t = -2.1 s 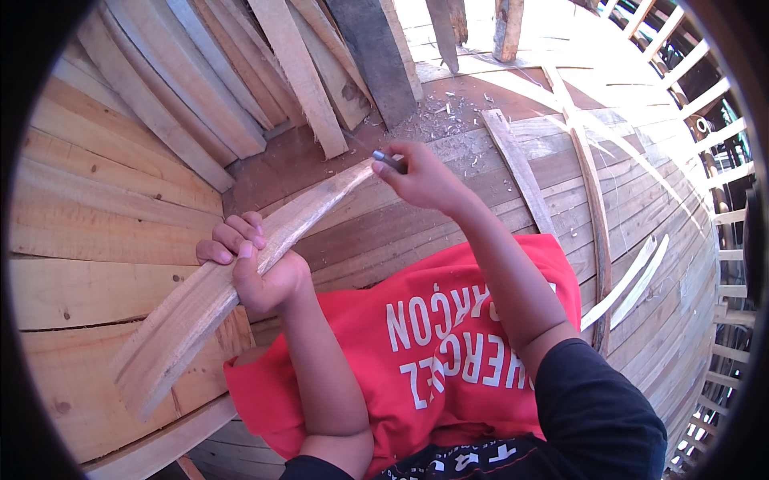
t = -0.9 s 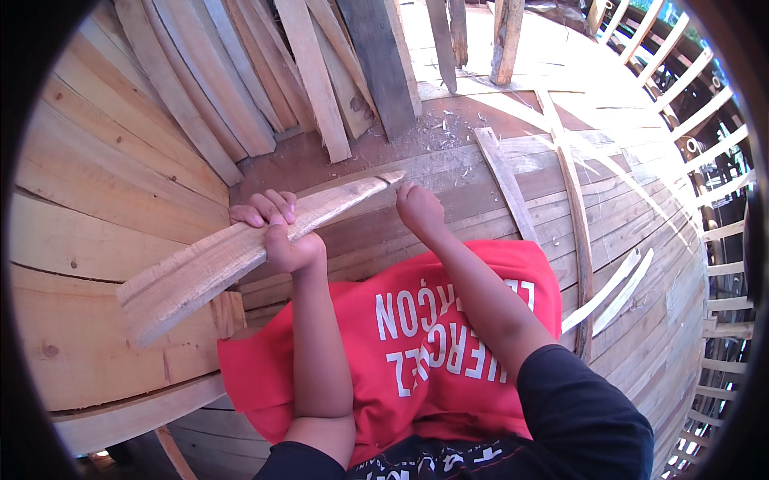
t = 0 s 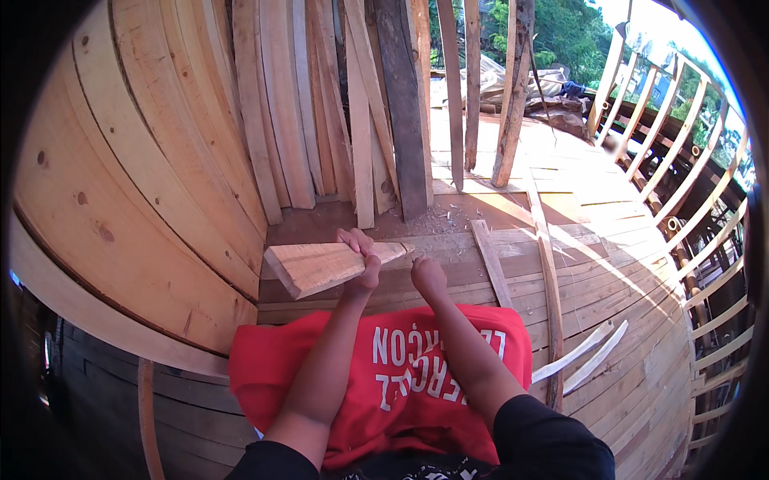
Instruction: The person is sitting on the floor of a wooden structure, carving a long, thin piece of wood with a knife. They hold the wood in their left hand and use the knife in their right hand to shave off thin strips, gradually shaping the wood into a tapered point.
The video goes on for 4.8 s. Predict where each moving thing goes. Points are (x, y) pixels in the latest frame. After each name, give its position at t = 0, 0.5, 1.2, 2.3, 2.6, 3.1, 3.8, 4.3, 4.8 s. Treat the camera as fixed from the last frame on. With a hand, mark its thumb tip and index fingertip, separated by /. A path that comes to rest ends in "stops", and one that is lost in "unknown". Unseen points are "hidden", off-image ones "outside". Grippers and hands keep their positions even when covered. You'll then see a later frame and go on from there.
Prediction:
tapered wooden plank: (336, 260) (273, 237) (236, 245) (256, 243) (253, 247) stops
carving knife: (410, 252) (375, 263) (354, 270) (374, 273) (369, 274) (368, 259) (357, 269) stops
left hand: (371, 249)/(356, 246) (306, 222)/(285, 230) (260, 233)/(247, 238) (266, 234)/(255, 233) (257, 237)/(244, 233) stops
right hand: (416, 256)/(419, 266) (375, 271)/(381, 280) (360, 268)/(367, 284) (375, 274)/(384, 284) (375, 271)/(378, 286) (367, 257)/(369, 270) (363, 274)/(365, 285) (354, 268)/(366, 286) (356, 267)/(367, 285)

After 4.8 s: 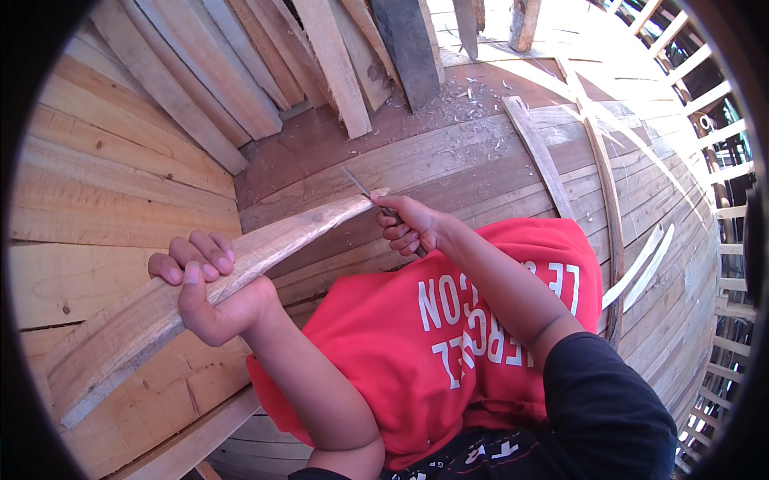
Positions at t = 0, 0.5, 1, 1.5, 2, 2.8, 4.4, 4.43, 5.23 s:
tapered wooden plank: (207, 288) (205, 290) (205, 287) (209, 283) (211, 274) (216, 274) (209, 242) (209, 244) (216, 257)
carving knife: (379, 205) (379, 207) (373, 203) (457, 111) (376, 197) (387, 200) (375, 201) (373, 200) (370, 194)
left hand: (192, 270)/(174, 269) (194, 270)/(176, 269) (186, 272)/(172, 272) (186, 269)/(173, 270) (171, 264)/(179, 277) (180, 263)/(180, 276) (171, 218)/(154, 220) (172, 221)/(157, 221) (185, 246)/(204, 232)
right hand: (375, 196)/(397, 220) (377, 195)/(399, 222) (381, 200)/(419, 214) (447, 127)/(443, 118) (375, 207)/(389, 219) (391, 205)/(406, 216) (377, 205)/(389, 218) (376, 204)/(386, 217) (390, 196)/(398, 199)

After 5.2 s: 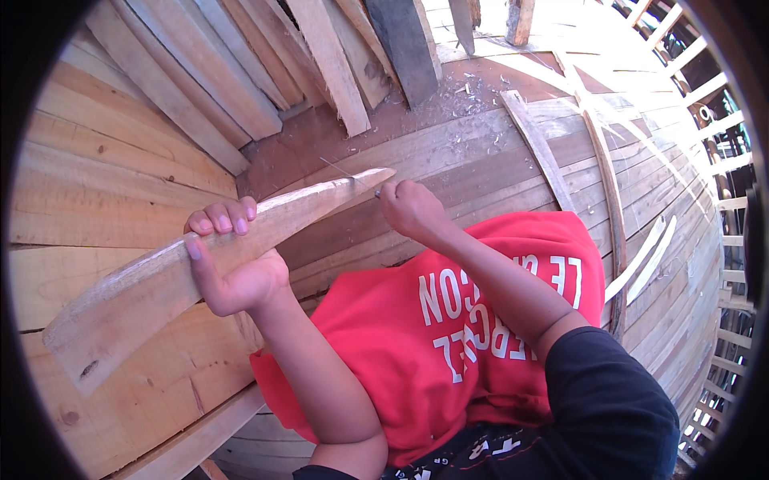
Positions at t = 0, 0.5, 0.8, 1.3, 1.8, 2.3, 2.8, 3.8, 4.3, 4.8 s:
tapered wooden plank: (216, 252) (228, 264) (236, 260) (235, 266) (235, 265) (240, 271) (232, 246) (223, 218) (240, 238) (237, 232)
carving knife: (370, 190) (368, 182) (368, 182) (369, 180) (367, 188) (372, 182) (373, 182) (391, 173) (373, 179) (375, 175)
left hand: (186, 242)/(205, 228) (217, 274)/(228, 245) (224, 281)/(233, 251) (235, 286)/(244, 251) (233, 299)/(242, 264) (244, 299)/(250, 264) (199, 258)/(209, 237) (166, 227)/(189, 207) (204, 226)/(212, 244) (207, 221)/(210, 238)
right hand: (390, 191)/(398, 194) (391, 177)/(397, 196) (390, 176)/(395, 194) (392, 174)/(399, 187) (392, 176)/(397, 193) (397, 179)/(402, 190) (392, 177)/(399, 192) (395, 180)/(404, 197) (376, 186)/(387, 204) (376, 185)/(387, 202)

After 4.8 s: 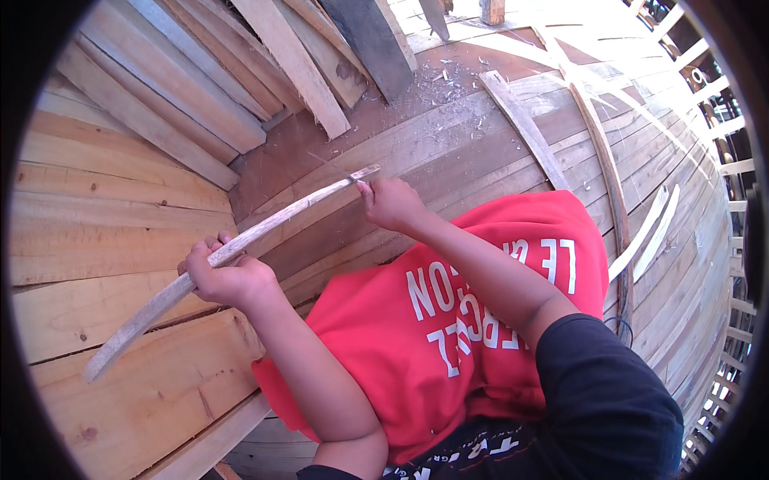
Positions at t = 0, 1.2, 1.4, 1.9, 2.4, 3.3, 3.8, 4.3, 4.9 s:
carving knife: (356, 180) (372, 173) (359, 178) (359, 178) (373, 175) (354, 173) (359, 177) stops
left hand: (194, 246)/(200, 261) (197, 241)/(201, 255) (196, 243)/(200, 256) (200, 241)/(199, 262) (203, 242)/(201, 264) (190, 244)/(202, 256) (189, 247)/(198, 259) (179, 238)/(193, 243) (191, 244)/(200, 240)
right hand: (357, 190)/(371, 204) (372, 179)/(386, 196) (360, 180)/(376, 195) (361, 185)/(378, 195) (377, 181)/(392, 192) (363, 177)/(377, 194) (367, 180)/(381, 199) (361, 186)/(375, 207) (362, 184)/(375, 201)

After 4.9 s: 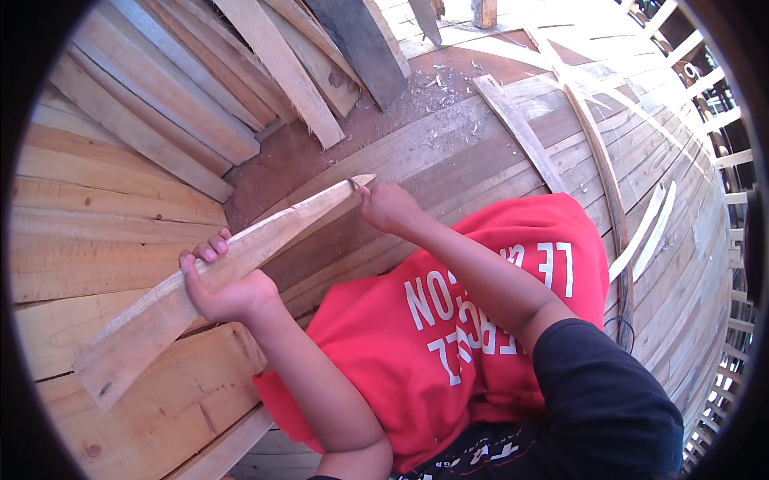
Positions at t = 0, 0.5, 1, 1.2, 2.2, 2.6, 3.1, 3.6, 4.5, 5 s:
carving knife: (356, 185) (372, 181) (363, 178) (374, 182) (357, 184) (339, 197) (349, 193) (375, 178) (351, 195) (354, 192)
left hand: (186, 257)/(196, 252) (194, 259)/(203, 251) (216, 276)/(218, 256) (201, 263)/(193, 244) (210, 265)/(188, 250) (214, 265)/(208, 272) (222, 269)/(209, 270) (226, 266)/(206, 263) (205, 278)/(199, 276) (198, 275)/(204, 280)
right hand: (358, 189)/(372, 206) (375, 182)/(389, 195) (375, 181)/(389, 193) (377, 183)/(392, 196) (360, 189)/(377, 198) (358, 194)/(376, 203) (358, 193)/(377, 206) (373, 182)/(392, 196) (352, 200)/(372, 221) (353, 201)/(373, 218)

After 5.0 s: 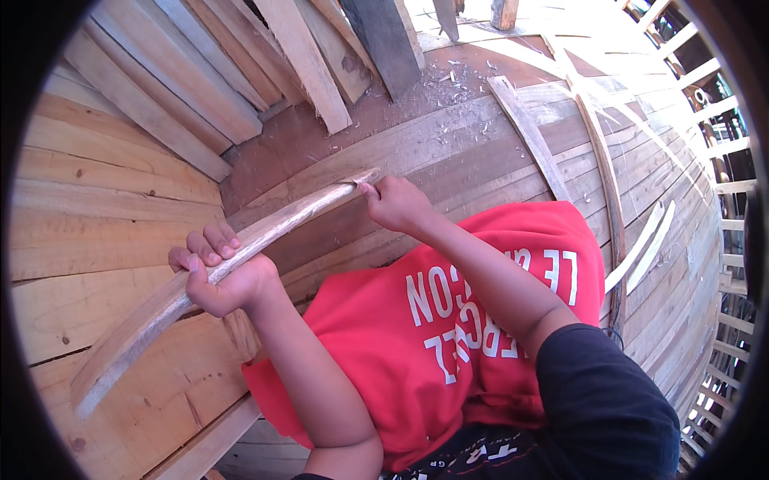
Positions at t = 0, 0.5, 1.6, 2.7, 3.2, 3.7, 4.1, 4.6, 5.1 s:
tapered wooden plank: (216, 266) (220, 264) (221, 263) (221, 251) (228, 244) (232, 255) (206, 290) (211, 282) (218, 266)
carving knife: (358, 184) (357, 183) (356, 181) (370, 173) (364, 170) (370, 172) (345, 176) (365, 176) (372, 185)
left hand: (191, 262)/(197, 267) (190, 262)/(195, 270) (186, 256)/(201, 273) (177, 242)/(191, 249) (190, 236)/(203, 242) (203, 251)/(204, 264) (147, 329)/(164, 337) (183, 280)/(184, 290) (184, 261)/(196, 276)
right hand: (356, 192)/(375, 211) (360, 193)/(378, 211) (371, 181)/(387, 195) (374, 180)/(388, 199) (366, 176)/(380, 196) (373, 170)/(391, 191) (366, 162)/(378, 190) (384, 169)/(391, 192) (384, 178)/(393, 199)

